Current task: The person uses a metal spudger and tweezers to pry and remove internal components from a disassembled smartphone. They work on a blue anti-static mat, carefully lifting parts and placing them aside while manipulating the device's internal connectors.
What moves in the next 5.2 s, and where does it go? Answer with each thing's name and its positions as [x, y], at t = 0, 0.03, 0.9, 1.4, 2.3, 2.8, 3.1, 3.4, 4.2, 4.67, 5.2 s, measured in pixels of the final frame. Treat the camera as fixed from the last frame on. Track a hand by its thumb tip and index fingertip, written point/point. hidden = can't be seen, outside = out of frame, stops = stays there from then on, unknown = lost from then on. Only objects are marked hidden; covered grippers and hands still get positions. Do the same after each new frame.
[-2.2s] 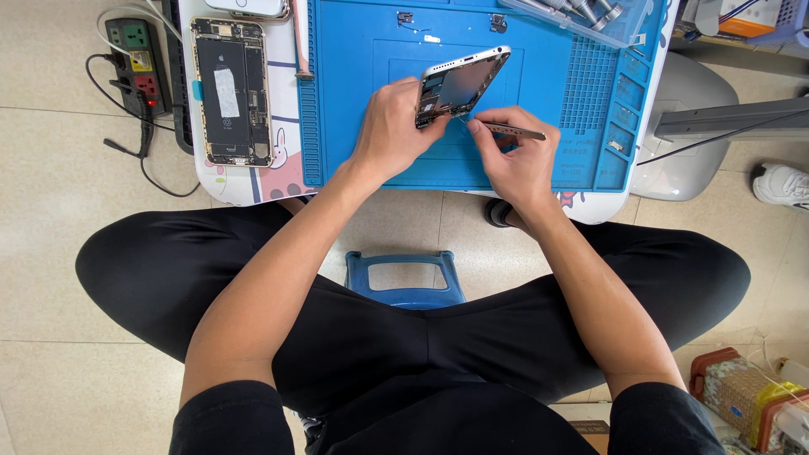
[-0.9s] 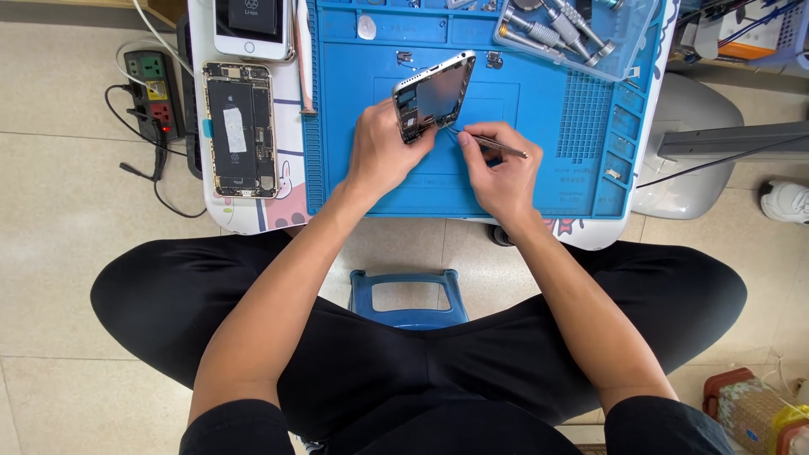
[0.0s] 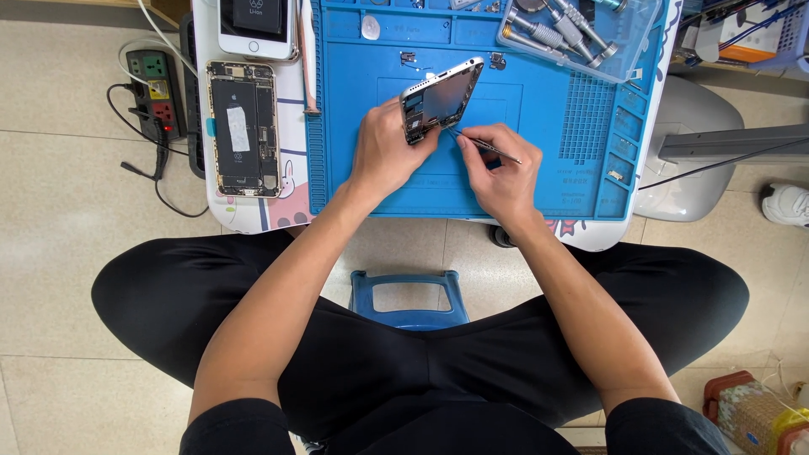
curved metal tweezers: [487, 145] [487, 146] [501, 130] [501, 124] [502, 127] [479, 151] [477, 149] [475, 150] [493, 130] stops
right hand: [461, 133]/[462, 134] [461, 133]/[462, 134] [470, 123]/[469, 124] [469, 117]/[468, 122] [469, 124]/[469, 128] [459, 144]/[457, 144] [455, 145]/[454, 143] [456, 144]/[452, 146] [465, 127]/[464, 127] stops

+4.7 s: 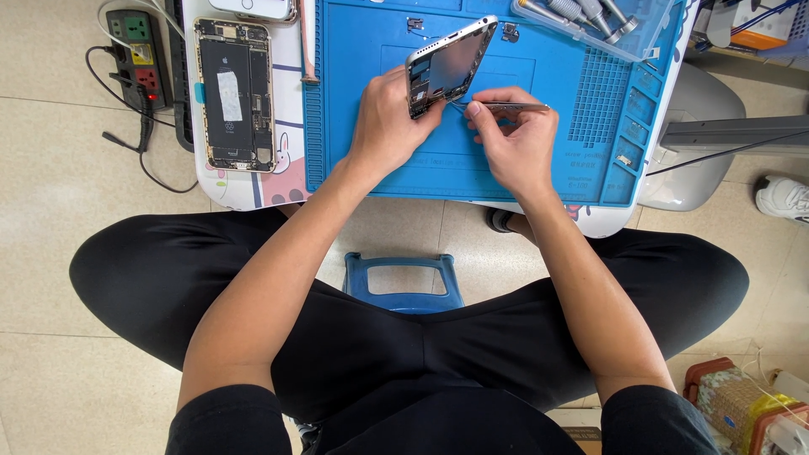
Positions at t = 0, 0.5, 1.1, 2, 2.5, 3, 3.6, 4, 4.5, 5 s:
curved metal tweezers: [502, 106] [501, 108] [498, 110] [505, 116] [491, 134] [488, 135] [501, 111] [505, 105] [502, 105] [496, 111]
left hand: [444, 97]/[433, 95] [444, 96]/[432, 95] [444, 96]/[434, 94] [454, 106]/[440, 79] [448, 102]/[440, 84] [448, 101]/[440, 85] [448, 102]/[441, 82] [446, 99]/[441, 87] stops
right hand: [473, 102]/[471, 103] [473, 103]/[472, 102] [472, 105]/[470, 105] [479, 113]/[475, 113] [468, 123]/[464, 123] [466, 122]/[462, 123] [478, 108]/[475, 106] stops

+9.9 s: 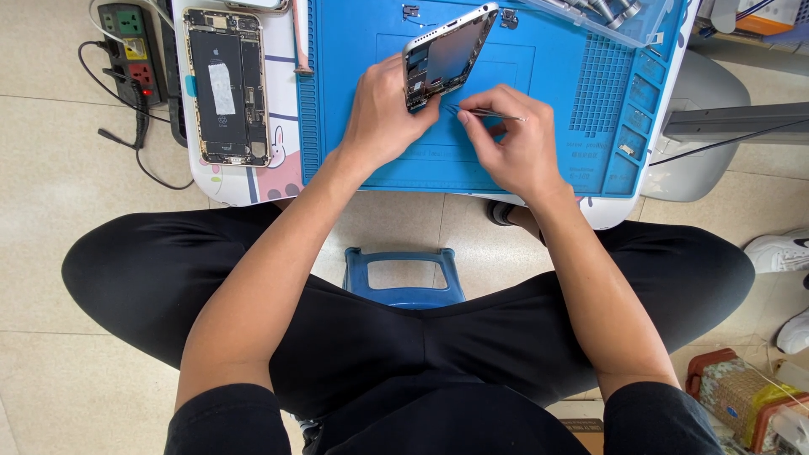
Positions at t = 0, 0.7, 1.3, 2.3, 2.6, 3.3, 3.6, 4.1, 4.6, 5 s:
curved metal tweezers: [487, 112] [485, 124] [482, 128] [499, 100] stops
right hand: [465, 109]/[461, 111] [462, 114]/[455, 114] [459, 116]/[453, 116] [472, 96]/[467, 93] stops

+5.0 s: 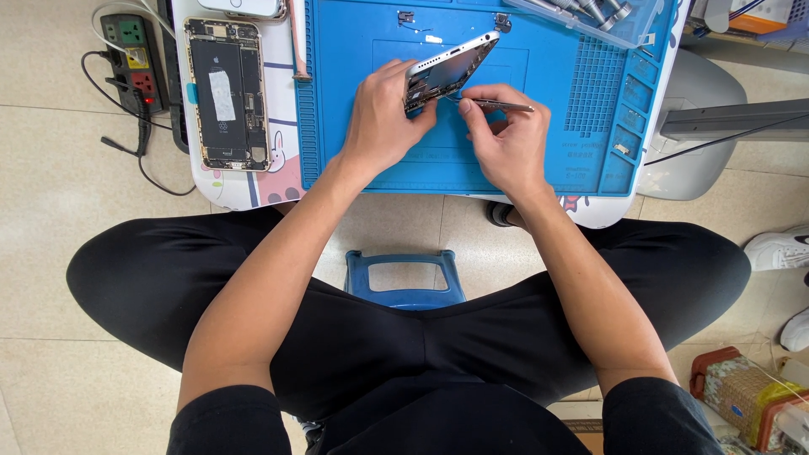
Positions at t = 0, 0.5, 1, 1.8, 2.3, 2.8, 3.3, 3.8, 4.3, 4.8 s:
opened silver phone housing: [449, 72] [450, 72] [449, 72] [449, 69] [450, 69] [451, 67] [412, 37] [432, 50] [440, 55] [440, 54]
curved metal tweezers: [490, 104] [489, 104] [506, 98] [504, 91] [505, 91] [496, 101] [511, 95] [494, 97] [490, 99] [488, 104]
left hand: [435, 96]/[439, 80] [435, 95]/[435, 84] [434, 95]/[438, 81] [431, 96]/[427, 92] [431, 96]/[427, 93] [432, 95]/[428, 92] [441, 87]/[424, 89] stops

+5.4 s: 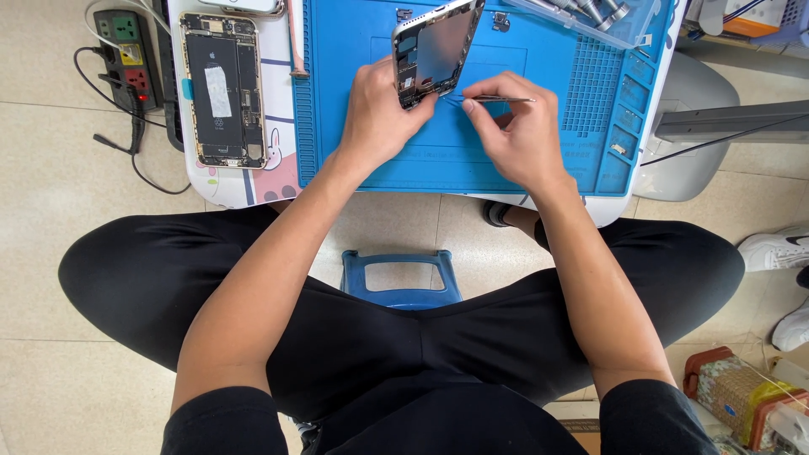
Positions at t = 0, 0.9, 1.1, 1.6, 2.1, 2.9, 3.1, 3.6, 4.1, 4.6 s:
opened silver phone housing: [435, 49] [377, 111] [385, 116] [414, 111] [423, 104] stops
curved metal tweezers: [490, 99] [554, 83] [579, 87] [631, 78] [600, 102] [580, 106] [625, 77] [588, 100] [618, 160] [598, 157]
tiny phone component: hidden [499, 76] [523, 77] [570, 61] [521, 107] [517, 128] [525, 83] [516, 92] [517, 101] [519, 86]
left hand: [437, 90]/[428, 81] [439, 146]/[403, 127] [444, 133]/[412, 129] [449, 133]/[449, 144] [489, 132]/[497, 102] [518, 122]/[533, 121] [514, 94]/[527, 89] [507, 98]/[521, 90] [507, 107]/[520, 99] [506, 93]/[522, 84]
right hand: [469, 97]/[463, 95] [521, 82]/[518, 79] [549, 82]/[544, 78] [592, 72]/[589, 64] [546, 106]/[543, 99] [550, 115]/[532, 111] [574, 85]/[565, 78] [558, 105]/[552, 93] [577, 124]/[587, 117] [551, 117]/[545, 128]

